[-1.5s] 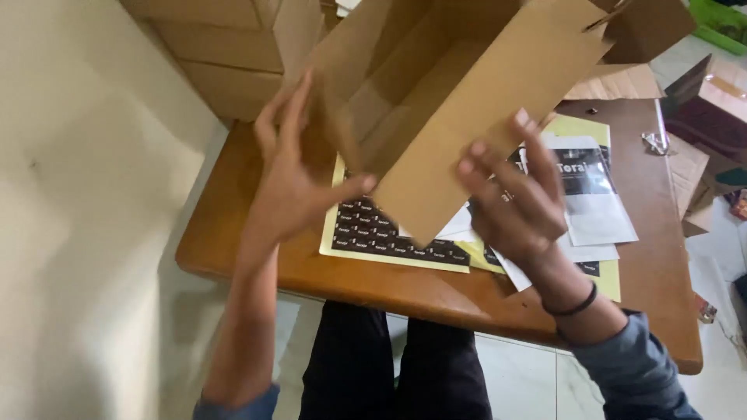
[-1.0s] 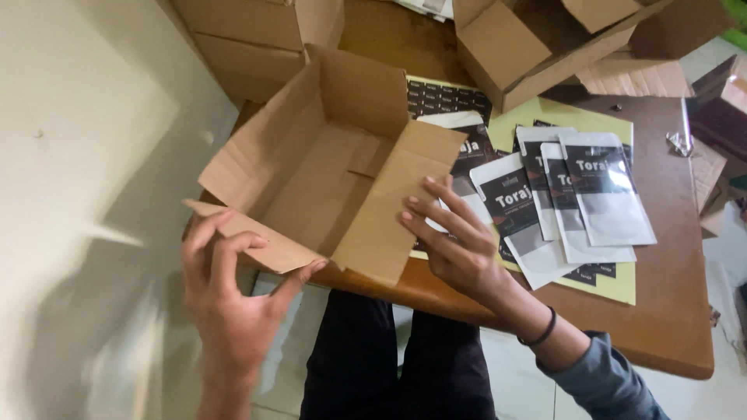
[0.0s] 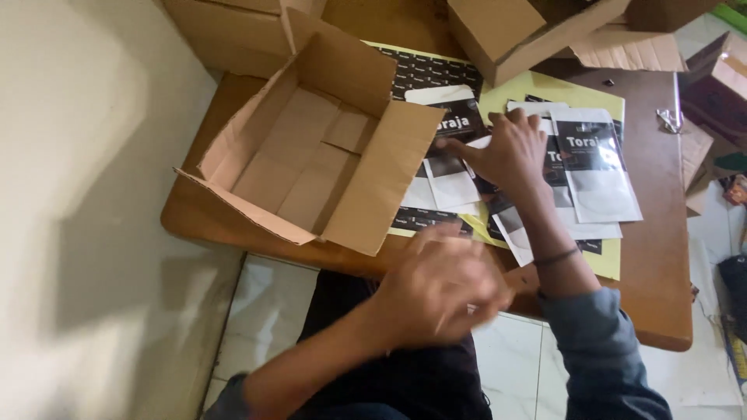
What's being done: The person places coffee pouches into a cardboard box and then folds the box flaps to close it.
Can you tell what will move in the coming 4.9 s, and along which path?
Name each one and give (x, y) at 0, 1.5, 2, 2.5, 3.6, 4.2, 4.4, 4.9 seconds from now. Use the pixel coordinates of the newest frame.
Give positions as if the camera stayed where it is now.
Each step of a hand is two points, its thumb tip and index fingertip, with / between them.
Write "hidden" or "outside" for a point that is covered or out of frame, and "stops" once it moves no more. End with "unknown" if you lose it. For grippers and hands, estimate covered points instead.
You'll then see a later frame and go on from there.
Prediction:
black and white Toraja coffee pouch: (514, 204) (482, 240) (469, 246) (474, 232) (493, 177) (486, 172) (492, 175) (487, 166)
left hand: (507, 299)/(486, 290) (495, 192)/(484, 175) (471, 190)/(468, 174) (479, 195)/(462, 195) (450, 191)/(449, 187) (474, 223)/(451, 183) (452, 214)/(441, 194) (446, 214)/(431, 177)
right hand: (439, 143)/(495, 121) (488, 186)/(497, 200) (498, 191)/(498, 203) (476, 209)/(495, 200) (485, 206)/(518, 177) (488, 210)/(514, 181) (489, 221)/(503, 204) (477, 228)/(503, 198)

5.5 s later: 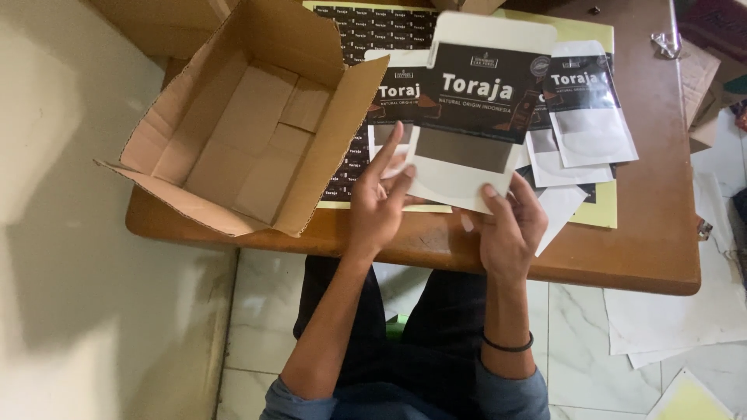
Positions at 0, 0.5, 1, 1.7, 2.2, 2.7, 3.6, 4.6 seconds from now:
black and white Toraja coffee pouch: (475, 111) (420, 136) (450, 135) (450, 174) (454, 192) (456, 214) (448, 229) (443, 224)
left hand: (413, 167)/(395, 121) (449, 208)/(439, 193) (418, 193)/(423, 203) (456, 210)/(434, 196) (452, 207)/(435, 195) (454, 207)/(432, 192) (460, 186)/(440, 205) (406, 158)/(420, 182)
right hand: (491, 186)/(498, 161) (451, 214)/(445, 223) (464, 197)/(469, 195) (458, 219)/(480, 196) (449, 219)/(471, 193) (445, 208)/(473, 194) (457, 180)/(467, 194) (497, 181)/(477, 198)

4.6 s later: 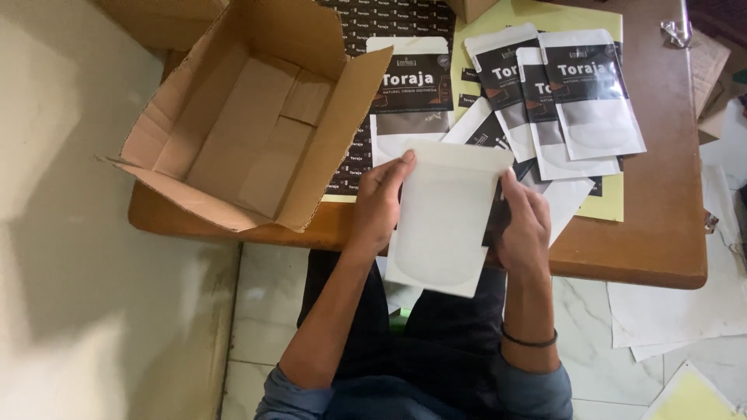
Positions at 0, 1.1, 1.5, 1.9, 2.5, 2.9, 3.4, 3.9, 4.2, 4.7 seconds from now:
black and white Toraja coffee pouch: (448, 218) (281, 121) (286, 116) (254, 121) (261, 130) stops
black and white Toraja coffee pouch: (519, 171) (519, 171) (519, 171) (519, 171) (519, 171) (506, 168) (487, 165) (454, 193) (445, 195) (444, 196)
left hand: (412, 151)/(425, 175) (191, 185)/(205, 160) (156, 168)/(146, 141) (153, 176)/(116, 143) (378, 316)/(392, 288) (445, 174)/(427, 160) (422, 122)/(417, 110) (462, 134)/(454, 143) (454, 129)/(447, 148) (447, 151)/(432, 117)
right hand: (504, 174)/(483, 191) (313, 205)/(288, 160) (296, 144)/(252, 152) (242, 181)/(225, 146) (457, 107)/(460, 86) (473, 176)/(482, 162) (468, 181)/(475, 160) (456, 134)/(470, 143) (452, 142)/(469, 133) (464, 146)/(484, 115)

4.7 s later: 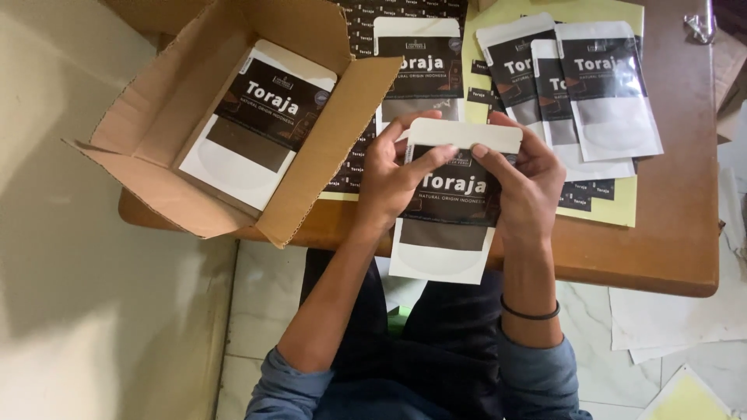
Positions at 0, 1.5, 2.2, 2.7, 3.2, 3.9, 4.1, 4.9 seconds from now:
black and white Toraja coffee pouch: (451, 201) (455, 139) (459, 112) (468, 101) (468, 92) (454, 85) (441, 92) (466, 127)
left hand: (455, 154)/(440, 116) (457, 168)/(424, 122) (429, 157)/(425, 154) (421, 149)/(422, 131) (440, 174)/(424, 141) (419, 165)/(400, 135) (415, 165)/(405, 139) (416, 159)/(420, 154)
right hand: (472, 148)/(495, 114) (450, 170)/(483, 133) (471, 154)/(494, 123) (506, 138)/(510, 112) (510, 157)/(522, 133) (483, 175)/(499, 144) (485, 169)/(487, 145) (496, 168)/(489, 178)

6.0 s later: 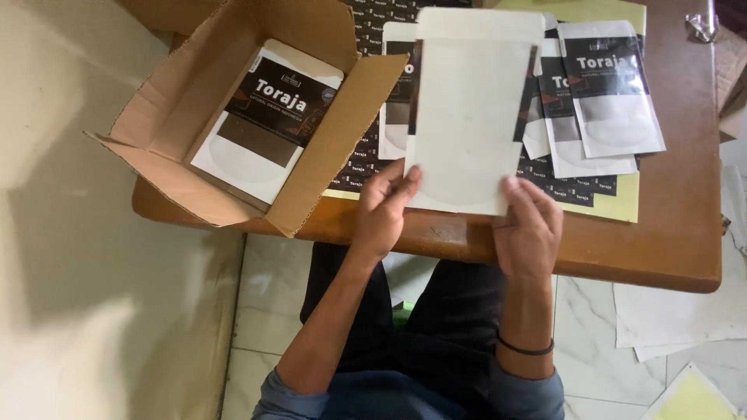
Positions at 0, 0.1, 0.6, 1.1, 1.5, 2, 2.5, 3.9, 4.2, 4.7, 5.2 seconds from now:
black and white Toraja coffee pouch: (469, 112) (482, 126) (491, 144) (473, 141) (465, 144) (453, 162) (460, 173) (451, 218) (451, 222) (439, 220) (441, 219)
left hand: (419, 174)/(428, 166) (455, 185)/(449, 169) (449, 186)/(456, 186) (452, 194)/(445, 167) (431, 185)/(426, 194) (434, 165)/(431, 178) (453, 180)/(433, 191) (459, 199)/(445, 171) (438, 168)/(417, 203) (433, 167)/(419, 195) (408, 150)/(418, 164)
right hand: (517, 192)/(510, 187) (478, 186)/(495, 171) (471, 179)/(492, 162) (467, 187)/(488, 154) (487, 189)/(498, 165) (491, 186)/(495, 173) (466, 193)/(482, 161) (468, 177)/(474, 180) (483, 170)/(486, 192) (492, 161)/(488, 197) (490, 169)/(486, 201)

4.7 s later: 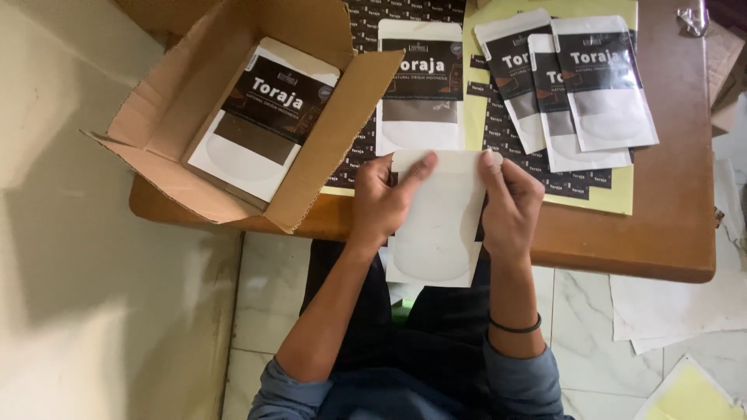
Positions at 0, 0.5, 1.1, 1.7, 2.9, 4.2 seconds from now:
black and white Toraja coffee pouch: (435, 217) (438, 216) (443, 179) (480, 179) (211, 149) (174, 129)
left hand: (429, 165)/(416, 193) (404, 149)/(414, 163) (405, 146)/(395, 135) (503, 271)/(515, 228) (129, 232)/(90, 160) (55, 160)/outside
right hand: (487, 158)/(484, 194) (485, 166)/(482, 198) (454, 209)/(462, 207) (534, 208)/(487, 212) (312, 134)/(237, 115) (336, 179)/(298, 163)

